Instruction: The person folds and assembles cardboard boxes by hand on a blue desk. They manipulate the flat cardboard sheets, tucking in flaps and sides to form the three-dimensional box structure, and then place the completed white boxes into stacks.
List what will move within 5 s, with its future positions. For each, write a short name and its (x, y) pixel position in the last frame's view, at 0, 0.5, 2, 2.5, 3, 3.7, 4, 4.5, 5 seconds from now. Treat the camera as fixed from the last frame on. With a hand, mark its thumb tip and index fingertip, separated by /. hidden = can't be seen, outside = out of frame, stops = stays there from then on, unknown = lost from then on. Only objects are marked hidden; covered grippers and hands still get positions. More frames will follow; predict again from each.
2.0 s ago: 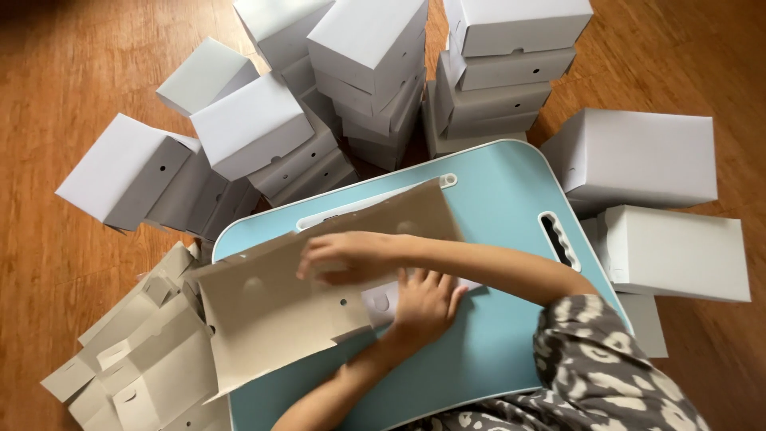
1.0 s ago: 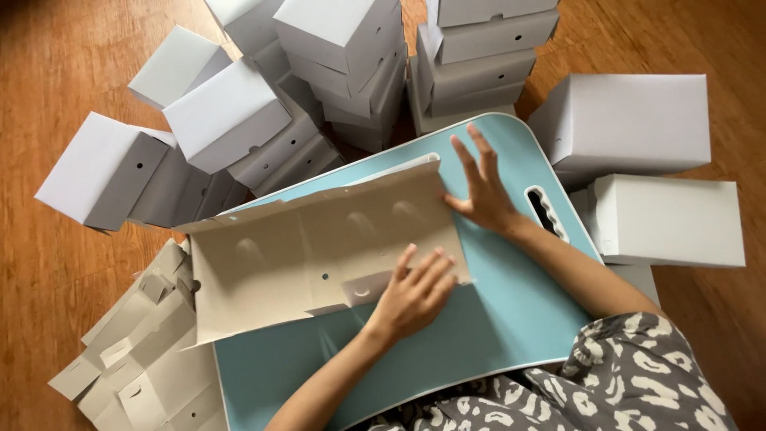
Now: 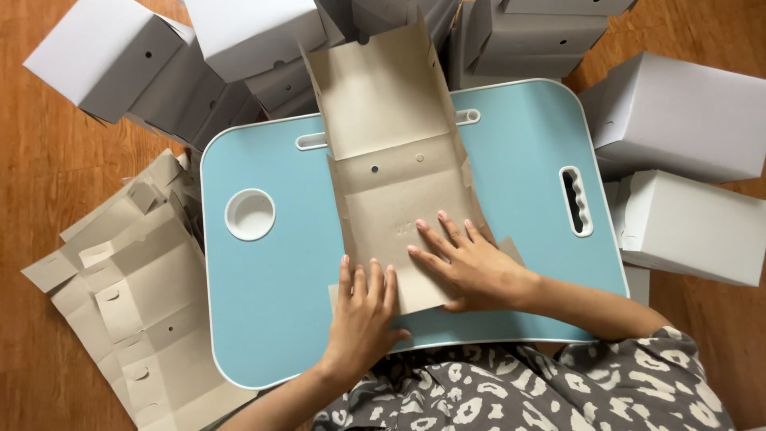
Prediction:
white and brown cardboard box blank: (397, 177) (392, 159) (397, 159) (402, 155) (407, 155) (398, 156) (406, 153) (401, 146) (401, 143)
left hand: (409, 340)/(390, 268) (367, 270)/(356, 270) (377, 266)/(382, 265) (378, 261)/(384, 259) (410, 296)/(392, 256) (353, 251)/(343, 244) (344, 226)/(315, 197) (390, 226)/(397, 203) (399, 227)/(387, 162)
right hand: (445, 308)/(410, 248) (473, 245)/(481, 242) (445, 249)/(446, 248) (459, 240)/(463, 241) (462, 289)/(458, 245) (471, 229)/(474, 220) (461, 215)/(472, 199) (431, 222)/(412, 220) (413, 229)/(414, 203)

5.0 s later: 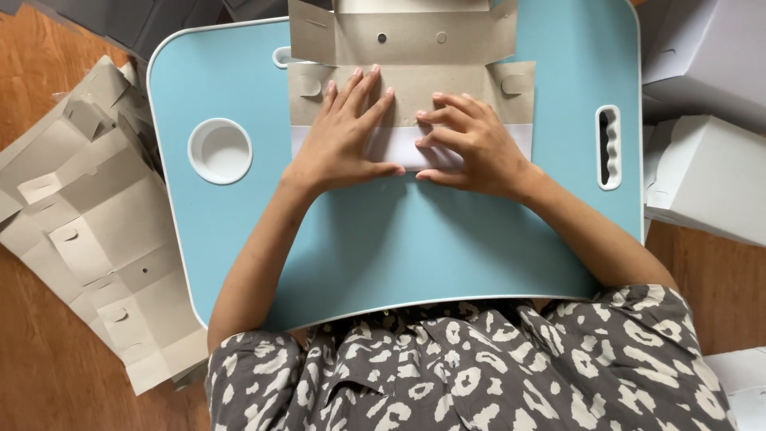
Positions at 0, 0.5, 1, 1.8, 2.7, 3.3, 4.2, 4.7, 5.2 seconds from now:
white and brown cardboard box blank: (412, 66) (414, 53) (416, 48) (416, 48) (415, 55) (416, 56) (416, 93) (408, 83) (442, 108)
left hand: (403, 174)/(391, 91) (406, 169)/(403, 74) (403, 175)/(394, 69) (376, 185)/(394, 75) (346, 175)/(386, 74) (355, 177)/(387, 114) (368, 125)/(367, 89) (339, 112)/(340, 62) (316, 146)/(338, 155)
right hand: (419, 176)/(423, 146) (414, 168)/(412, 103) (417, 169)/(411, 92) (429, 180)/(403, 70) (474, 174)/(441, 70) (481, 175)/(440, 102) (473, 197)/(428, 152) (488, 170)/(471, 172) (504, 78)/(507, 91)

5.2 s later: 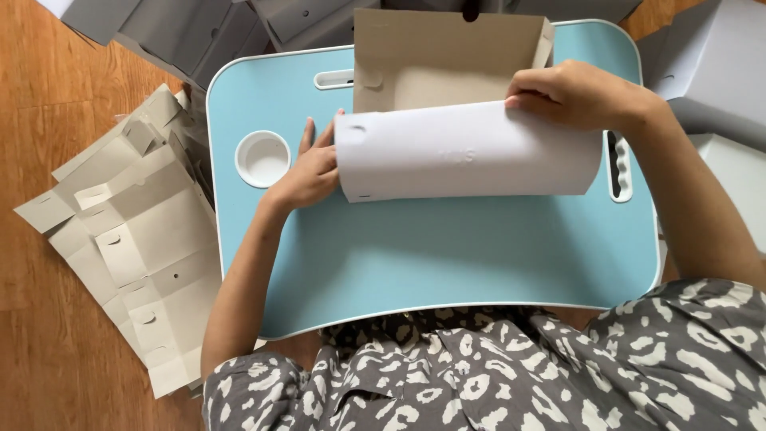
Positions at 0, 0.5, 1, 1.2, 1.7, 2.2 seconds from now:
white and brown cardboard box blank: (461, 126) (451, 112) (446, 116) (448, 118) (451, 122) (455, 156)
left hand: (347, 158)/(365, 168) (360, 156)/(350, 124) (429, 188)/(440, 145) (437, 183)/(435, 128) (400, 132)/(369, 88) (285, 90)/(317, 73)
right hand: (516, 99)/(519, 112) (499, 105)/(511, 106) (463, 136)/(458, 113) (439, 182)/(435, 129) (447, 204)/(454, 111) (490, 240)/(471, 231)

